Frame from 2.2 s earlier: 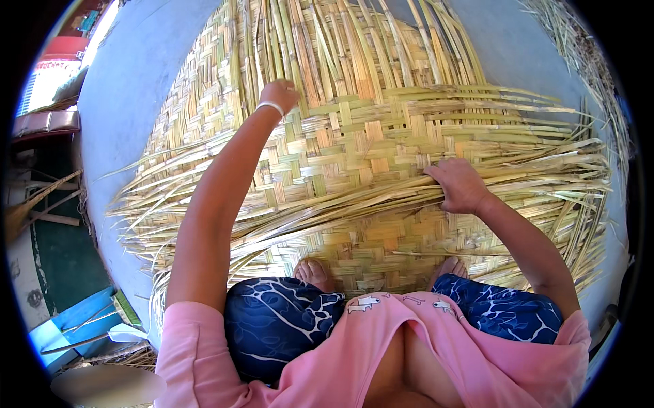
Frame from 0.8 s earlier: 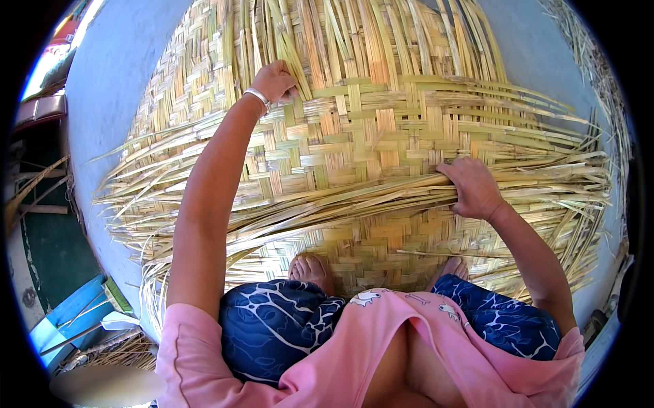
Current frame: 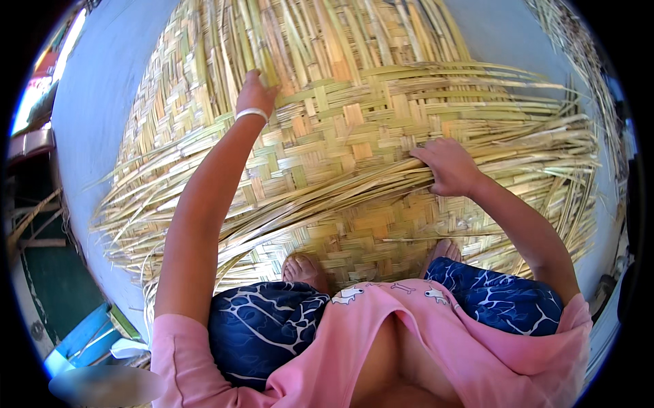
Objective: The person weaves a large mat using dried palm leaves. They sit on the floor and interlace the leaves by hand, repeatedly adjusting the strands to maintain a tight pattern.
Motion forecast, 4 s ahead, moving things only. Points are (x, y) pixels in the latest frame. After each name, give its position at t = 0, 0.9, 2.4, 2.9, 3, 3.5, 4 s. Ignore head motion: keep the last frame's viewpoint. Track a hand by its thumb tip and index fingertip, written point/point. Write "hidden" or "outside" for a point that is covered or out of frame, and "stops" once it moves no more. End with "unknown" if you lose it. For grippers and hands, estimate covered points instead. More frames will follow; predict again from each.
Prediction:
left hand: (277, 85)/(260, 73) (310, 177)/(299, 154) (372, 346)/(372, 334) (390, 348)/(397, 331) (394, 345)/(397, 327) (385, 370)/(392, 348) (365, 389)/(372, 363)
right hand: (435, 178)/(418, 155) (513, 378)/(546, 225) unknown

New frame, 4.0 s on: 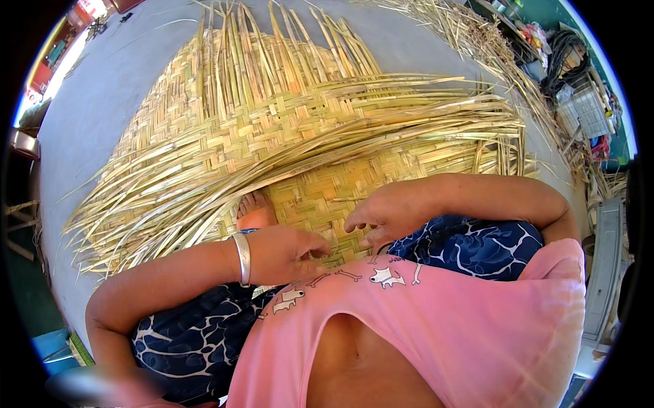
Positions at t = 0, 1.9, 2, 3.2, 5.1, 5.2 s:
left hand: (321, 271)/(324, 254) (315, 242)/(314, 228) (315, 242)/(314, 228) (318, 220)/(313, 214) (131, 170)/(129, 177) (131, 172)/(131, 178)
right hand: (370, 248)/(355, 228) (423, 114)/(421, 111) (414, 119)/(413, 116) (341, 216)/(341, 215) (254, 135)/(244, 127) (254, 135)/(243, 127)

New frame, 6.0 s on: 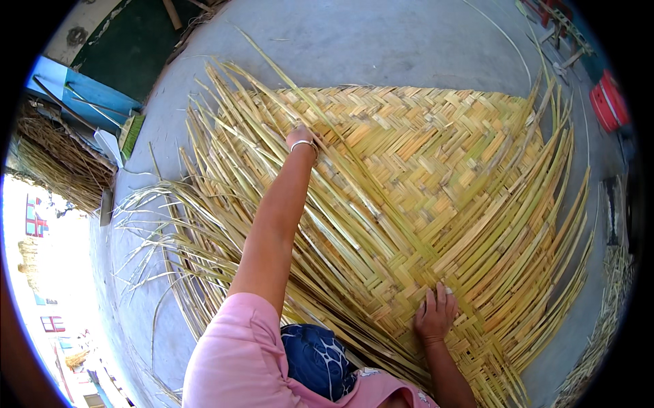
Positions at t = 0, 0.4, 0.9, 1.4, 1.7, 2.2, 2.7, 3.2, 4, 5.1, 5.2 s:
long yellow-green palm leaf strip: (327, 124) (326, 119) (309, 119) (307, 120) (308, 118) (298, 106) (322, 94) (551, 254) (584, 347) hidden hidden
left hand: (301, 121)/(306, 127) (333, 115)/(314, 117) (319, 114)/(321, 119) (317, 114)/(320, 119) (316, 110)/(318, 117) (285, 88)/(290, 92) (323, 91)/(334, 96) (417, 304)/(424, 298) (522, 311)/(548, 282) (576, 341)/(567, 345) (572, 361)/(561, 365)
right hand: (426, 304)/(431, 290) (427, 304)/(432, 291) (427, 304)/(432, 291) (428, 305)/(432, 292) (428, 304)/(433, 292) (427, 304)/(432, 290) (437, 291)/(442, 276) (618, 276)/(612, 255) unknown

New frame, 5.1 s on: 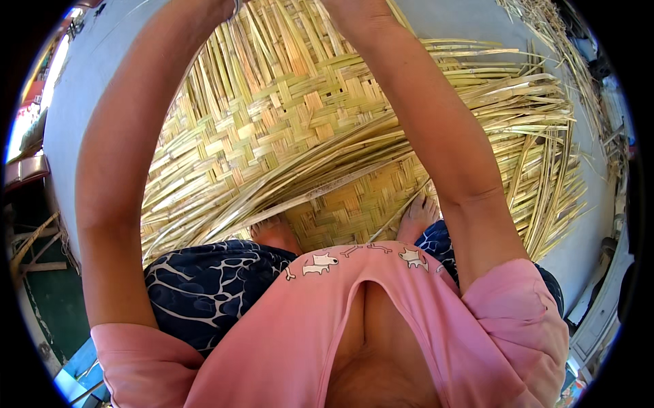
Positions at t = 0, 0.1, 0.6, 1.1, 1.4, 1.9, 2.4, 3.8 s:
long yellow-green palm leaf strip: hidden hidden hidden (314, 32) (318, 33) (321, 38) (302, 43) (304, 39)
left hand: outside outside outside (136, 27)/(115, 17) (200, 76)/(193, 60) (234, 93)/(231, 80) (300, 30)/(297, 30) (263, 40)/(261, 39)
right hand: outside outside outside (313, 60)/(325, 62) (316, 58)/(325, 61) (317, 64)/(322, 66) (316, 71)/(317, 66) (319, 64)/(325, 62)

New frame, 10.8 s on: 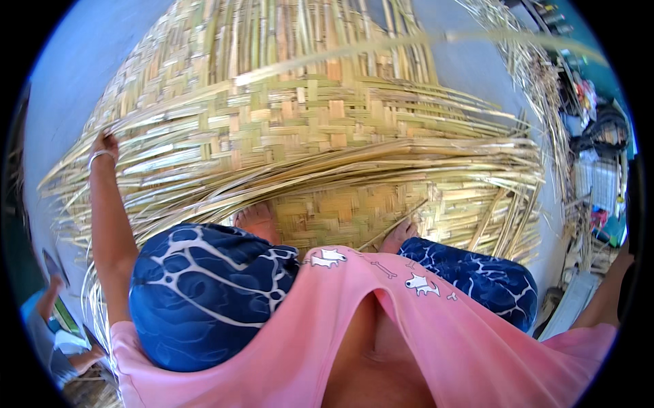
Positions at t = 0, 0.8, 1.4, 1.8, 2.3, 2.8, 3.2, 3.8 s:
long pale palm leaf strip: (317, 58) (209, 70) (277, 25) (268, 23) (278, 18) outside outside (224, 39)
bunch of palm leaf strands: hidden (210, 40) (209, 40) (205, 42) (218, 31) (232, 12) outside (203, 30)
left hand: (103, 129)/(106, 130) (138, 81)/(144, 79) (217, 68)/(212, 70) (197, 32)/(212, 35) (238, 23)/(244, 31) (237, 19)/(253, 27) (239, 22)/(255, 29) (169, 36)/(176, 35)
right hand: (605, 112)/(603, 100) (297, 75)/(306, 82) (277, 40)/(276, 40) (270, 43)/(274, 38) (271, 44)/(272, 43) (268, 49)/(275, 36) (262, 53)/(269, 41) (260, 47)/(265, 50)

